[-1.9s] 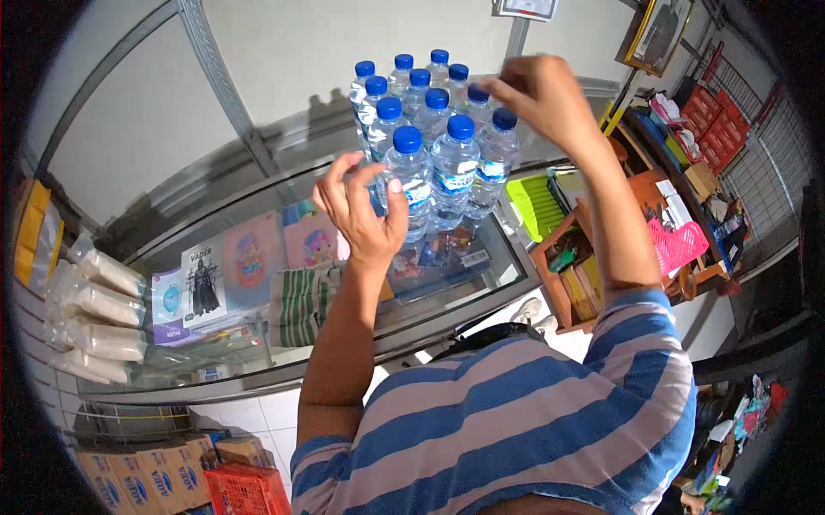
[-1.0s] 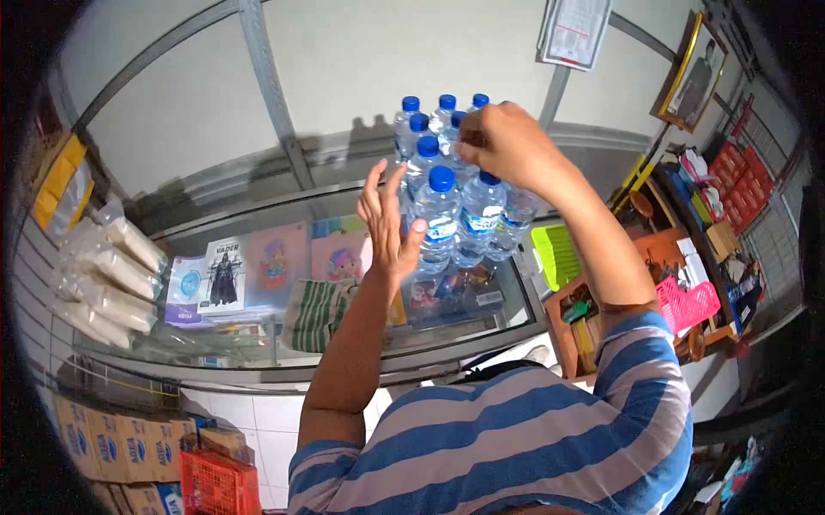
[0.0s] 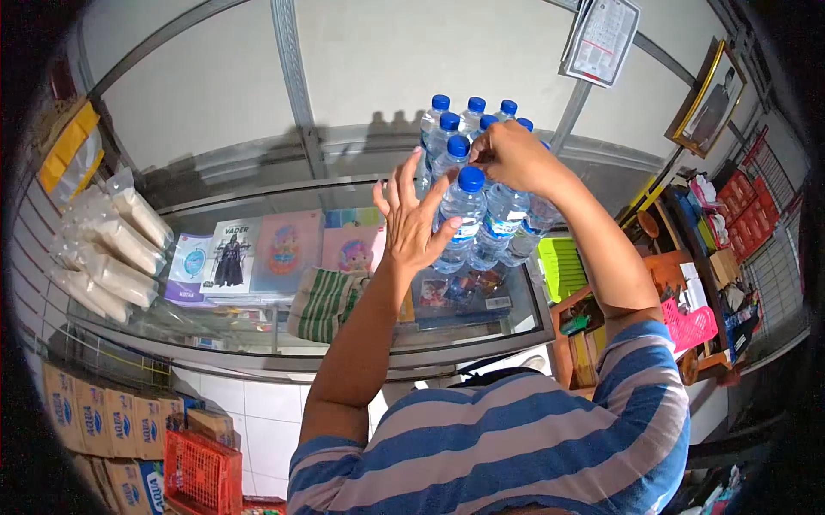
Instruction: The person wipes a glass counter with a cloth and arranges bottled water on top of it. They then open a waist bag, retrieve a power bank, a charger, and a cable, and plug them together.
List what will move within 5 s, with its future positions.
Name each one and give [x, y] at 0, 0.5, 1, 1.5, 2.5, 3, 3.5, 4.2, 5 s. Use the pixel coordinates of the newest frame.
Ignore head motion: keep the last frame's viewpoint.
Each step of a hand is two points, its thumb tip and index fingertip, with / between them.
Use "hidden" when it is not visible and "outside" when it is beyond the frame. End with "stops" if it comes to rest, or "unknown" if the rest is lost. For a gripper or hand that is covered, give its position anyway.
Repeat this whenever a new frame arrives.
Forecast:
left hand: [465, 218]/[446, 178] [450, 225]/[439, 178] [465, 246]/[452, 197] [454, 244]/[439, 197] [445, 233]/[430, 188] [455, 242]/[444, 194] [447, 226]/[439, 189] [440, 222]/[433, 185] [444, 217]/[433, 184]
right hand: [487, 167]/[479, 162] [564, 225]/[569, 236] [554, 289]/[556, 277] [557, 141]/[558, 138] [550, 209]/[551, 215] [563, 262]/[565, 265] [507, 136]/[511, 134] [566, 128]/[570, 136] [554, 123]/[555, 133]

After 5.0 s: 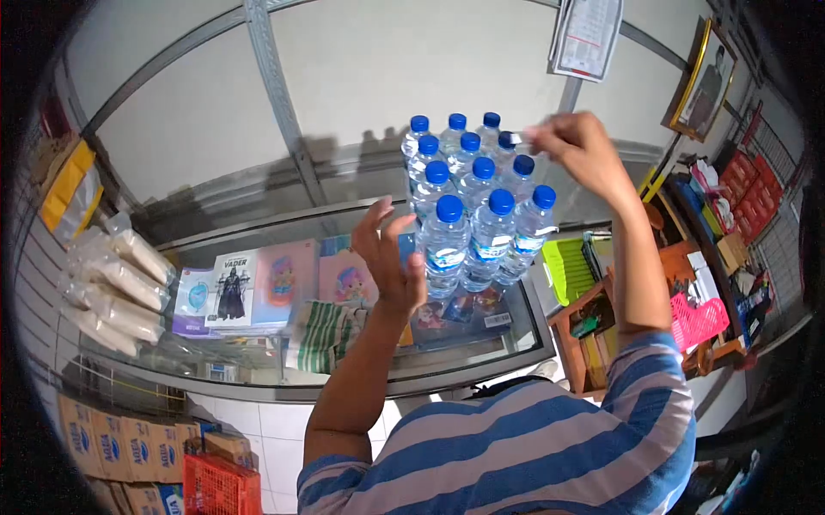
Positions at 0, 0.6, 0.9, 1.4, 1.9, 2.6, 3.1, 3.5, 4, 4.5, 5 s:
green and white checked cloth: [325, 337] [325, 337] [325, 337] [325, 337] [335, 335] [508, 328] [538, 356] [538, 358] [524, 328] [650, 387] [664, 329]
right hand: [535, 136]/[538, 146] [444, 162]/[444, 154] [450, 160]/[449, 155] [464, 153]/[476, 160] [565, 360]/[566, 369] [632, 431]/[629, 433] [619, 466]/[617, 464] [602, 483]/[587, 475] [621, 467]/[598, 459] [640, 456]/[622, 451] [684, 455]/[668, 456]

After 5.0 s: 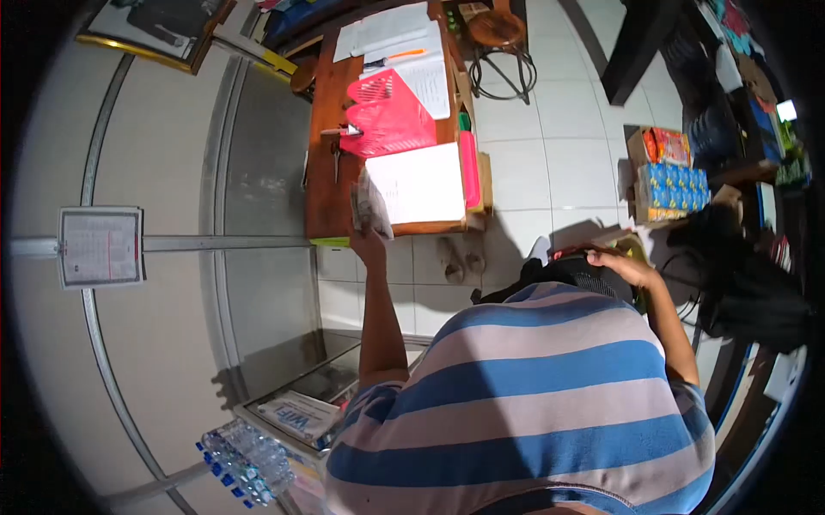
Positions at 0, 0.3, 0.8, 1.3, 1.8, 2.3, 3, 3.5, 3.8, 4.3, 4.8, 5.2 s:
green and white checked cloth: [371, 206] [379, 229] [401, 383] [309, 486] stops
left hand: [366, 221]/[363, 215] [360, 245]/[367, 232] [393, 394]/[384, 381] [498, 449]/[506, 449] [472, 468]/[481, 467] [434, 505]/[443, 504] outside outside outside [413, 501]/[407, 498] [410, 509]/[411, 509] outside
right hand: [588, 261]/[582, 252] [586, 218]/[579, 223] [402, 377]/[388, 366] [299, 489]/[291, 479] [309, 479]/[299, 478] [398, 479]/[397, 474] outside outside/[449, 512] [411, 500]/[414, 504] [399, 489]/[395, 484] [402, 492]/[400, 485] [421, 497]/[405, 487]

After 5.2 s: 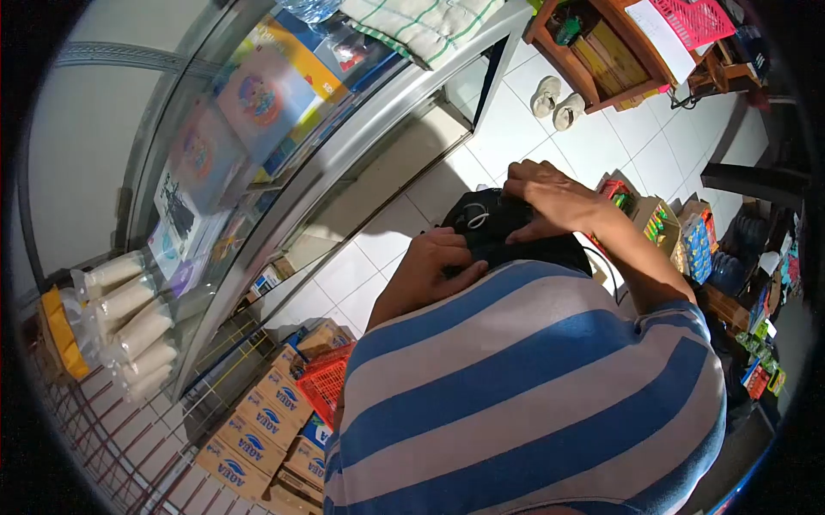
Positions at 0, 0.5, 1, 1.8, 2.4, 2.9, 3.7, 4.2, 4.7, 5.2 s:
black box-shaped charger device: hidden [474, 262] [442, 305] [431, 287] [417, 308] outside [776, 361] hidden hidden hidden
black and silver power bank: hidden hidden hidden hidden [510, 292] [584, 388] [766, 308] [779, 178] hidden hidden
left hand: [482, 267]/[464, 277] [461, 274]/[452, 233] [438, 322]/[438, 278] [433, 311]/[421, 263] [421, 333]/[400, 269] outside unknown
right hand: [524, 232]/[513, 195] [487, 286]/[488, 247] [485, 274]/[484, 270] [472, 269]/[473, 258] [503, 313]/[505, 280] [567, 426]/[647, 350] [753, 354]/[776, 290] [781, 214]/[779, 167] unknown

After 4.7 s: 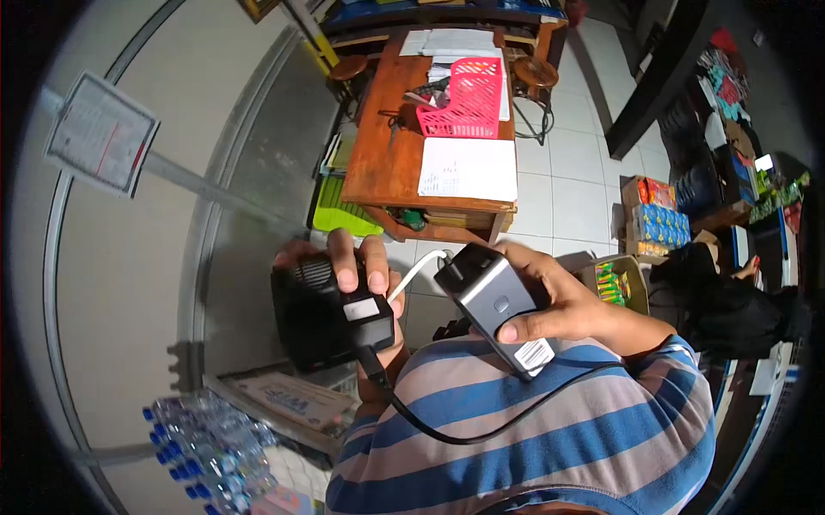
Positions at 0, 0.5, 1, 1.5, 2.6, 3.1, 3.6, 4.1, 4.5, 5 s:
black box-shaped charger device: [331, 313] [418, 148] [537, 90] [568, 60] outside outside outside outside outside outside
black and silver power bank: [498, 309] [527, 201] [611, 139] [633, 97] [584, 20] [593, 0] [586, 2] outside outside [521, 19]
left hand: [304, 290]/[281, 253] [400, 131]/[407, 103] [533, 81]/[532, 68] [552, 50]/[556, 34] outside outside outside outside outside outside
right hand: [504, 344]/[482, 287] [537, 229]/[525, 181] [611, 158]/[604, 121] [636, 98]/[612, 86] [575, 4]/[562, 14] outside outside outside outside [505, 7]/[502, 22]

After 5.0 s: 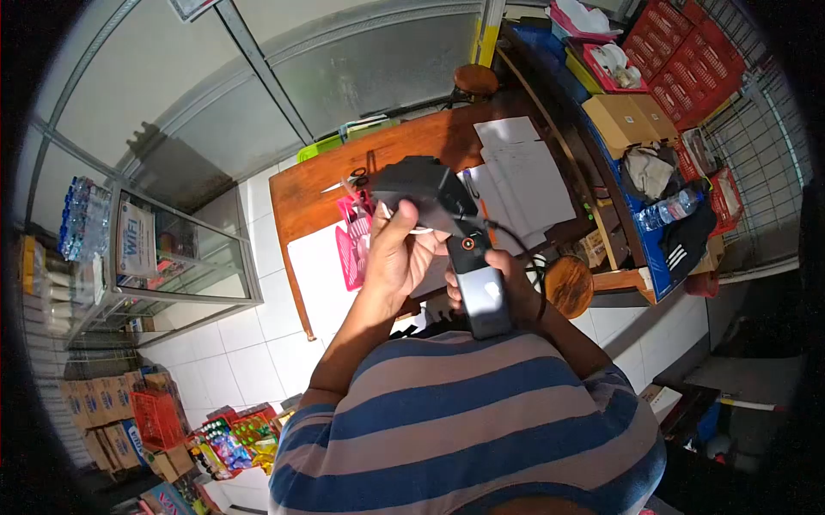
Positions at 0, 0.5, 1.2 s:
black box-shaped charger device: [423, 196] [453, 228] [435, 231]
black and silver power bank: [478, 283] [488, 270] [469, 253]
left hand: [402, 215]/[420, 185] [454, 231]/[445, 220] [429, 228]/[424, 226]
right hand: [496, 246]/[452, 255] [480, 253]/[476, 263] [455, 240]/[459, 238]

